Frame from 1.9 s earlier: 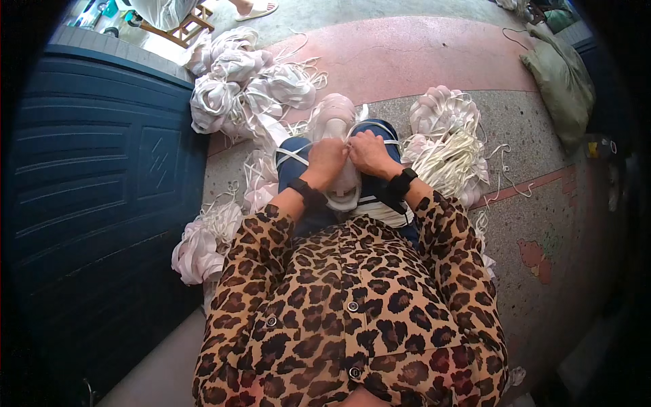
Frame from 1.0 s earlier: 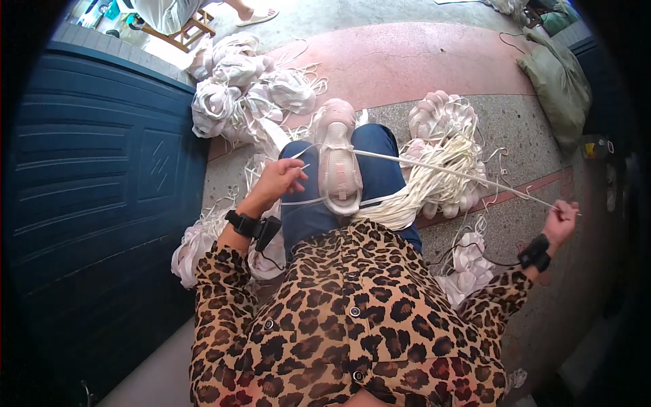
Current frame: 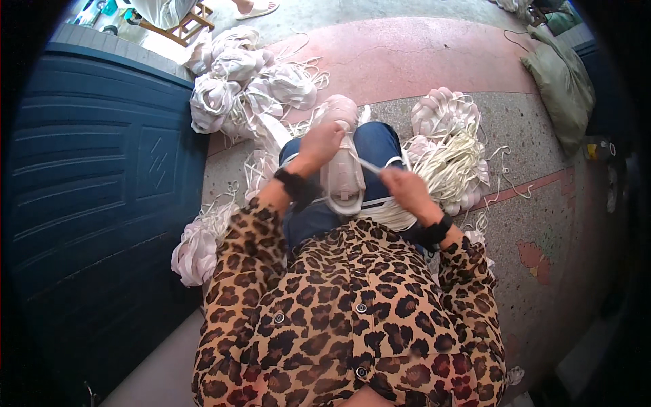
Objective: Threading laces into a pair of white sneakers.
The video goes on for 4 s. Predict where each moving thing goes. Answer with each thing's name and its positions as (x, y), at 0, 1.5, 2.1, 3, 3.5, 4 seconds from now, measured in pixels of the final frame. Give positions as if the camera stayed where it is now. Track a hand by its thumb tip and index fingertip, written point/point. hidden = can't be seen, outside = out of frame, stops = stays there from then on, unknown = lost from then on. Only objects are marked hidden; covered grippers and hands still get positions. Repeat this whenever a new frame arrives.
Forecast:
white and pink sneaker: (342, 159) (339, 150) (338, 142) (339, 158) stops
white shoelace: (354, 154) (334, 148) (325, 149) (336, 152) (331, 157) (340, 149)
left hand: (344, 135)/(339, 136) (330, 162)/(324, 152) (324, 158)/(327, 150) (329, 160)/(330, 164) (331, 169)/(338, 176) (328, 142)/(329, 138)
right hand: (386, 173)/(387, 179) (338, 153)/(342, 157) (330, 160)/(333, 158) (345, 156)/(334, 157) (336, 162)/(323, 162) (355, 174)/(345, 178)

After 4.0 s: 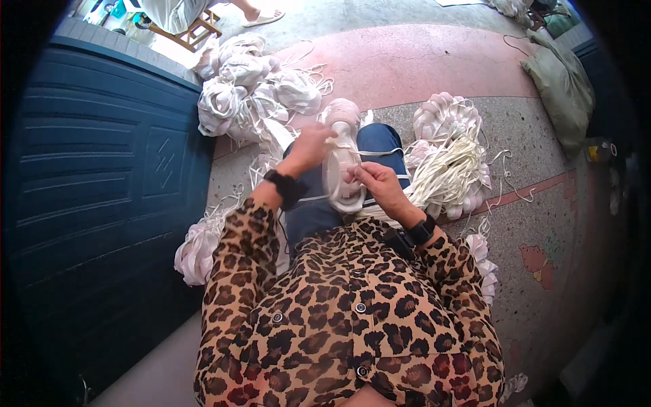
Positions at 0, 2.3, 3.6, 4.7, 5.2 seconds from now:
left hand: (332, 142)/(332, 139) (340, 138)/(331, 144) (323, 155)/(322, 153) (330, 159)/(324, 159) (329, 166)/(324, 167)

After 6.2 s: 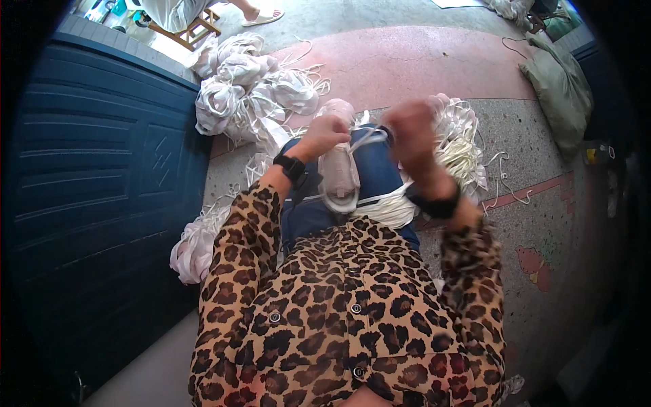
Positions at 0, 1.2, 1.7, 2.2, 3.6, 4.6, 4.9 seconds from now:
white and pink sneaker: (338, 158) (337, 144) (338, 158) stops
white shoelace: (356, 146) (323, 149) (340, 150) (371, 157) (339, 158) (338, 156) (344, 156)
left hand: (349, 141)/(346, 136) (321, 157)/(324, 156) (312, 137)/(308, 133) (364, 161)/(370, 156) (316, 166)/(315, 170) (326, 173)/(319, 170) (333, 162)/(330, 161)
right hand: (392, 125)/(386, 118) (330, 163)/(331, 162) (419, 138)/(431, 158) unknown

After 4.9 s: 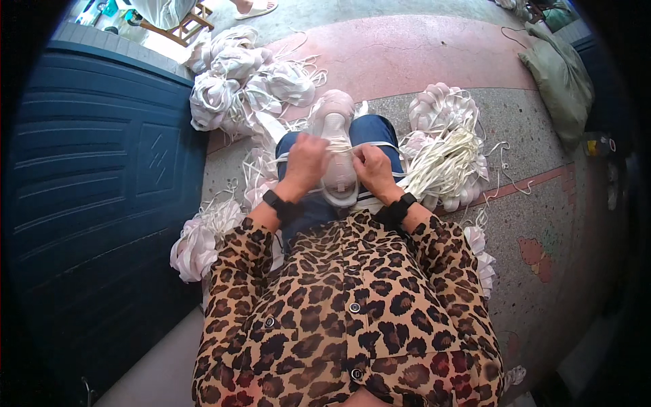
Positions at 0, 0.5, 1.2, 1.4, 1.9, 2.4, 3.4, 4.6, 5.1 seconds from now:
left hand: (329, 154)/(325, 152) (337, 137)/(331, 135) (323, 163)/(321, 161) (326, 163)/(323, 162) (321, 126)/(322, 125) (324, 161)/(322, 161) (330, 156)/(333, 138) (340, 166)/(338, 162) (330, 172)/(331, 168)
right hand: (356, 158)/(356, 157) (349, 155)/(348, 152) (433, 93)/(421, 91) (361, 142)/(358, 148) (353, 155)/(351, 153) (359, 165)/(361, 165) (346, 161)/(346, 154) (358, 155)/(358, 160) (344, 158)/(344, 160)

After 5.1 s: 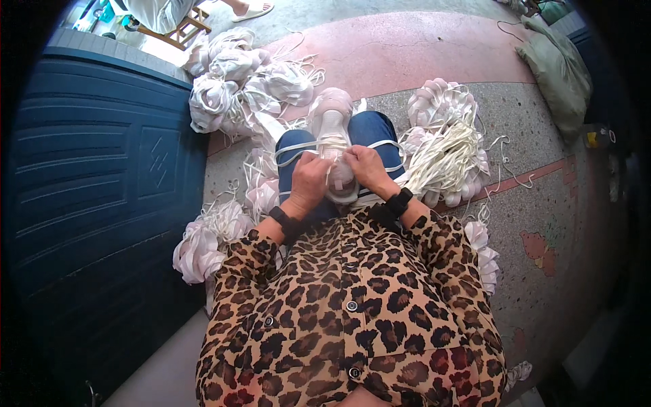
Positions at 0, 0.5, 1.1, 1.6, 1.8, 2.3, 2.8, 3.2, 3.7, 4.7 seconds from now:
left hand: (332, 168)/(333, 164) (322, 165)/(328, 152) (307, 155)/(310, 145) (175, 192)/(172, 194) (204, 189)/(203, 188) (325, 155)/(319, 157) (325, 154)/(319, 156) (333, 138)/(328, 140) (323, 145)/(322, 144) (319, 165)/(312, 170)
right hand: (345, 155)/(345, 157) (343, 156)/(338, 149) (340, 162)/(337, 156) (461, 164)/(459, 155) (471, 186)/(475, 182) (356, 157)/(358, 158) (359, 166)/(366, 168) (355, 162)/(361, 162) (373, 165)/(369, 161) (362, 158)/(359, 150)

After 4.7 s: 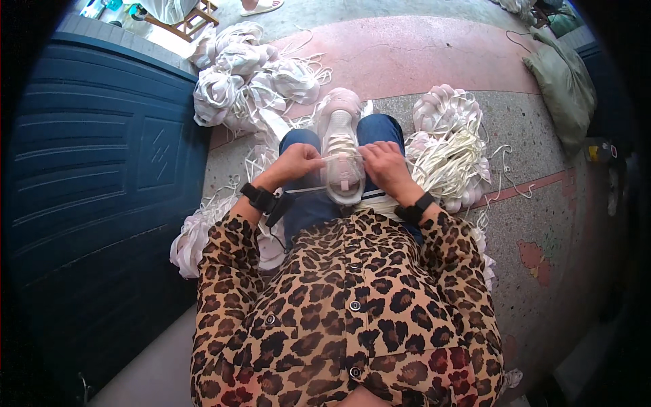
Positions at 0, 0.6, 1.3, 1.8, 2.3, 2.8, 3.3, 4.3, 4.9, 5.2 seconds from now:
white shoelace: (342, 153) (341, 151) (341, 150) (340, 150) (342, 152) (341, 152) (340, 152) (340, 151) (360, 158) (338, 152)
left hand: (324, 165)/(317, 169) (303, 126)/(304, 145) (305, 156)/(298, 149) (181, 96)/(191, 93) (317, 164)/(317, 164) (314, 160)/(315, 162) (318, 159)/(316, 162) (315, 154)/(319, 144) (321, 148)/(320, 139) (320, 148)/(321, 139)
right hand: (368, 161)/(366, 153) (384, 145)/(380, 136) (401, 152)/(409, 143) (376, 152)/(379, 150) (367, 158)/(369, 159) (363, 161)/(364, 161) (362, 158)/(365, 159) (359, 167)/(356, 161) (505, 95)/(489, 87) (359, 140)/(356, 146)

